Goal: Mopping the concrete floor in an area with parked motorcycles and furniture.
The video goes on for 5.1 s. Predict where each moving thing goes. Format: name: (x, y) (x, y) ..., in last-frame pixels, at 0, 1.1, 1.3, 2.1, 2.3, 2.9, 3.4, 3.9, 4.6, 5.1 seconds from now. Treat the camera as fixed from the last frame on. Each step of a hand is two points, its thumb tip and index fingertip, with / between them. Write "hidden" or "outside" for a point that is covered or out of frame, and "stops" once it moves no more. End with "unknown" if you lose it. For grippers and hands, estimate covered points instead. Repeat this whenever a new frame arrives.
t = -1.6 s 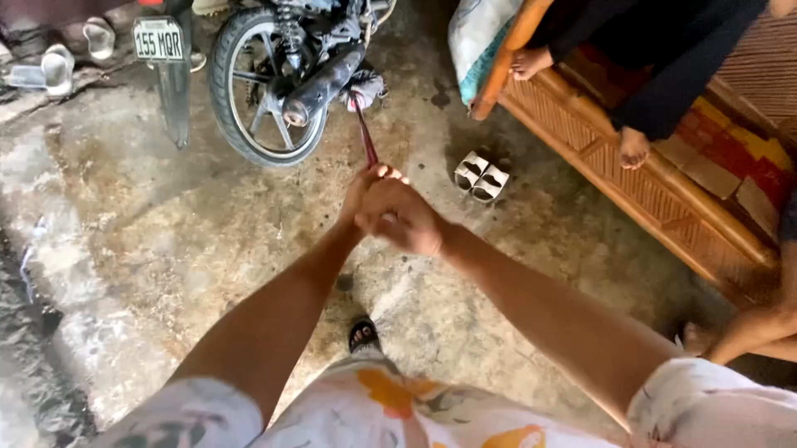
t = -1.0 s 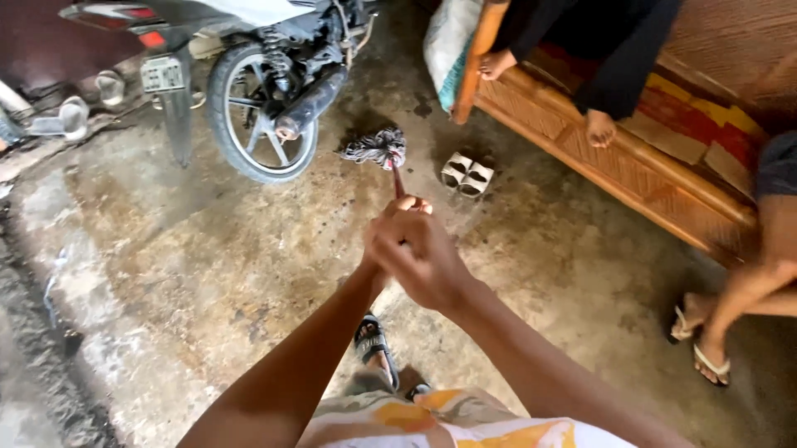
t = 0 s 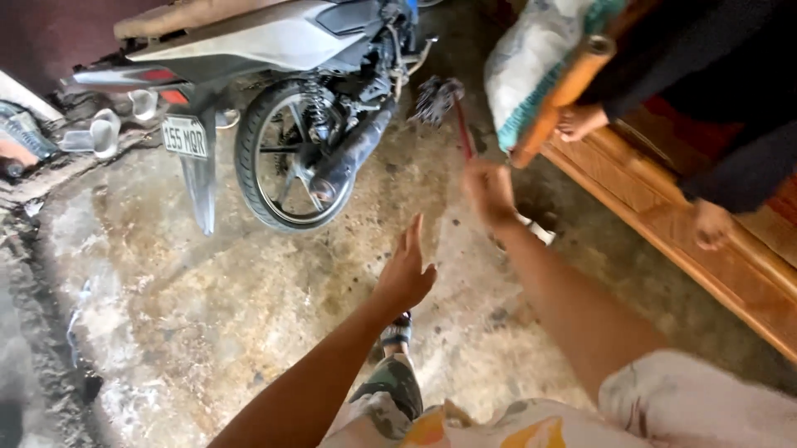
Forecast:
string mop with red handle: (463, 128) (482, 143) (491, 194) (444, 313) (432, 300) outside outside outside hidden hidden
left hand: (434, 268)/(414, 212) (466, 250)/(442, 212) (476, 261)/(450, 212) (467, 352)/(477, 336) (429, 344)/(426, 345) outside outside outside unknown
right hand: (470, 177)/(473, 191) (517, 179)/(501, 198) (511, 236)/(494, 257) outside (405, 427)/(419, 424) outside unknown

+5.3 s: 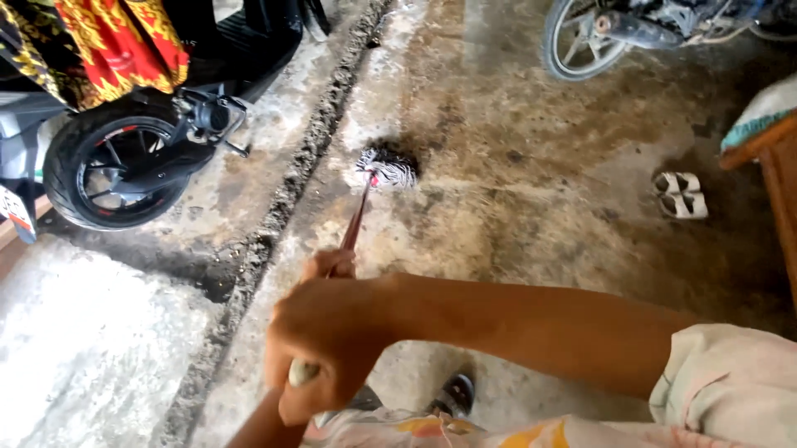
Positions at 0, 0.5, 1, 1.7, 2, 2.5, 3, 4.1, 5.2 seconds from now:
string mop with red handle: (357, 220) (296, 130) (366, 76) (412, 94) (387, 115) (372, 161) (400, 276) outside hidden
left hand: (344, 262)/(343, 255) (366, 201)/(365, 184) (355, 159)/(338, 106) (356, 189)/(349, 162) (386, 195)/(390, 159) (420, 203)/(420, 200) (445, 312)/(452, 296) outside outside
right hand: (296, 399)/(326, 380) (232, 120)/(276, 128) (357, 147)/(353, 142) (411, 148)/(418, 147) (398, 202)/(407, 178) (412, 260)/(406, 256) (469, 410)/(463, 366) outside unknown

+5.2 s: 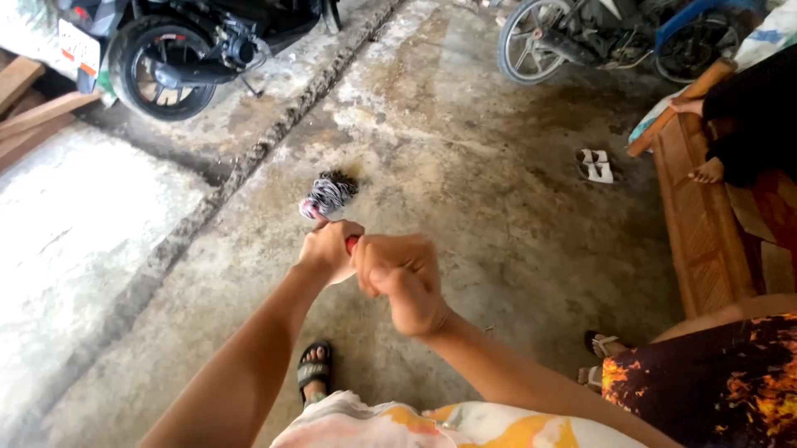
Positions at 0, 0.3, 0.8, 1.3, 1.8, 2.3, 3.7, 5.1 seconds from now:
string mop with red handle: (324, 221) (282, 267) outside (203, 398) (323, 298) (283, 209) (275, 272) (393, 209)
left hand: (362, 249)/(358, 248) (364, 265)/(346, 277) (231, 376)/(223, 389) (288, 336)/(282, 336) (346, 319)/(346, 290) (299, 326)/(266, 286) (276, 305)/(289, 303) (347, 346)/(318, 310)
right hand: (378, 276)/(387, 291) (409, 293)/(411, 314) (253, 386)/(270, 405) (351, 410)/(366, 422) (378, 437)/(381, 429) (303, 240)/(308, 255) (208, 398)/(267, 381) (345, 256)/(363, 258)

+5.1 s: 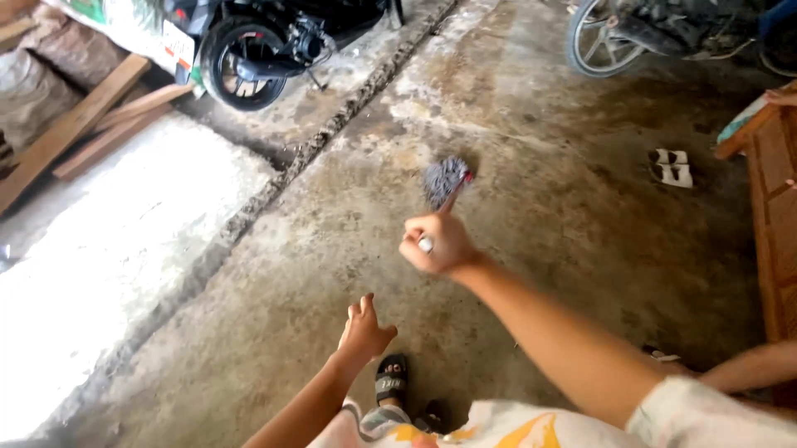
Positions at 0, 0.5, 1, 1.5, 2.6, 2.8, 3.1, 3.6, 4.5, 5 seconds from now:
string mop with red handle: (453, 198) (462, 179) (489, 178) (565, 217) (659, 264) (603, 294) (575, 321) (359, 277) (251, 356) (186, 401)
left hand: (395, 329)/(368, 293) (434, 267)/(415, 228) (476, 198)/(465, 186) (457, 228)/(468, 246) (585, 280)/(591, 256) (591, 305)/(589, 269) (513, 319)/(497, 289) (363, 274)/(364, 267) (317, 303)/(312, 304) (273, 325)/(266, 332)
right hand: (405, 240)/(422, 243) (445, 219)/(458, 227) (402, 190)/(420, 218) (464, 231)/(482, 247) (598, 298)/(623, 320) (606, 307)/(634, 334) (548, 397)/(586, 417) (454, 140)/(462, 202) (372, 248)/(371, 267) (297, 259)/(299, 276)

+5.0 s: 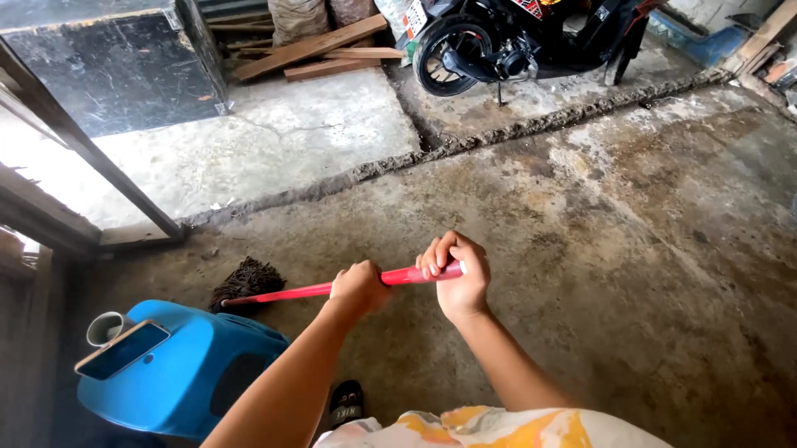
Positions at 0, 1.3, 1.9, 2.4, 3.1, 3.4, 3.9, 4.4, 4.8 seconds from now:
string mop with red handle: (318, 290) (318, 243) (422, 224) (476, 250) (512, 233) (466, 257) (464, 256) (527, 268) (588, 308)
left hand: (390, 287)/(380, 288) (383, 242)/(360, 212) (446, 251)/(446, 243) (505, 258)/(486, 255) (506, 245)/(487, 237) (459, 269)/(449, 249) (459, 275)/(440, 282) (510, 273)/(506, 278) (567, 306)/(561, 301)
right hand: (455, 250)/(447, 263) (429, 180)/(424, 200) (470, 255)/(470, 270) (563, 229)/(566, 258) (570, 166)/(562, 186) (510, 201)/(505, 231) (485, 184)/(496, 209) (582, 205)/(587, 240) (639, 283)/(644, 312)

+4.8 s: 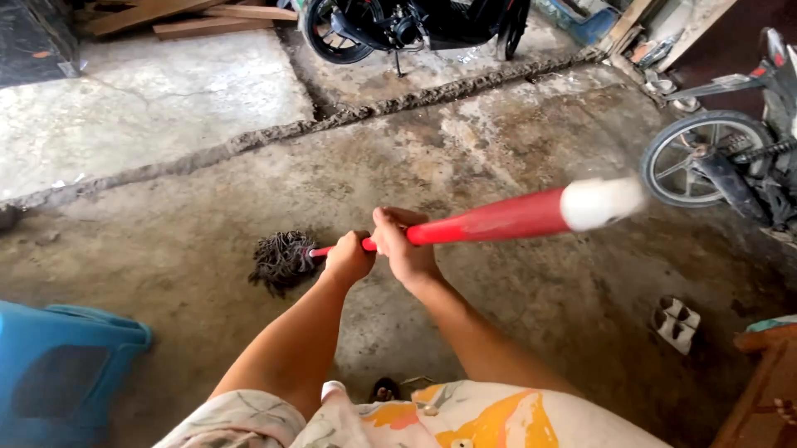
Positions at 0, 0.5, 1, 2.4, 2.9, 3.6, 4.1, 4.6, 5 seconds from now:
string mop with red handle: (370, 244) (405, 249) (430, 218) (458, 211) (457, 263) (439, 231) (476, 152) (488, 165) (496, 172)
left hand: (374, 247)/(371, 243) (401, 260)/(388, 271) (418, 231)/(409, 239) (452, 241)/(439, 215) (452, 283)/(441, 278) (433, 250)/(431, 243) (463, 169)/(460, 159) (480, 180)/(472, 175) (492, 187)/(479, 191)
right hand: (378, 210)/(385, 238) (409, 186)/(435, 215) (462, 136)/(474, 171) (475, 151)/(488, 179) (478, 200)/(492, 229) (462, 161)/(470, 186) (514, 103)/(519, 130) (512, 118)/(523, 140) (516, 123)/(532, 145)

